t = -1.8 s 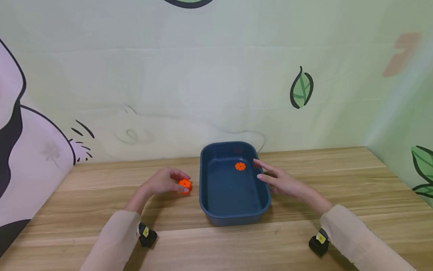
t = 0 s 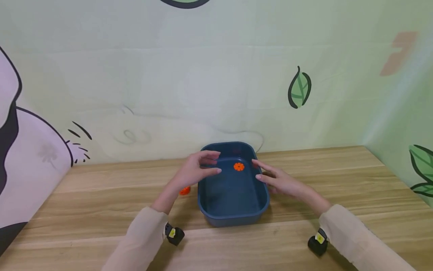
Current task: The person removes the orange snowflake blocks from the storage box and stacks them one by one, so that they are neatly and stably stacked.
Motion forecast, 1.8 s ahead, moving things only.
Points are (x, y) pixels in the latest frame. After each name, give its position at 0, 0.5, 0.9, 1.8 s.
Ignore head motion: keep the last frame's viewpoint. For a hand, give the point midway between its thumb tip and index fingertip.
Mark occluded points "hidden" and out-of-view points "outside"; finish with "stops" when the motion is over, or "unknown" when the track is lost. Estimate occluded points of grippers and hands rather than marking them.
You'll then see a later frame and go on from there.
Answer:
left hand: (218, 161) (233, 161) (237, 163) unknown

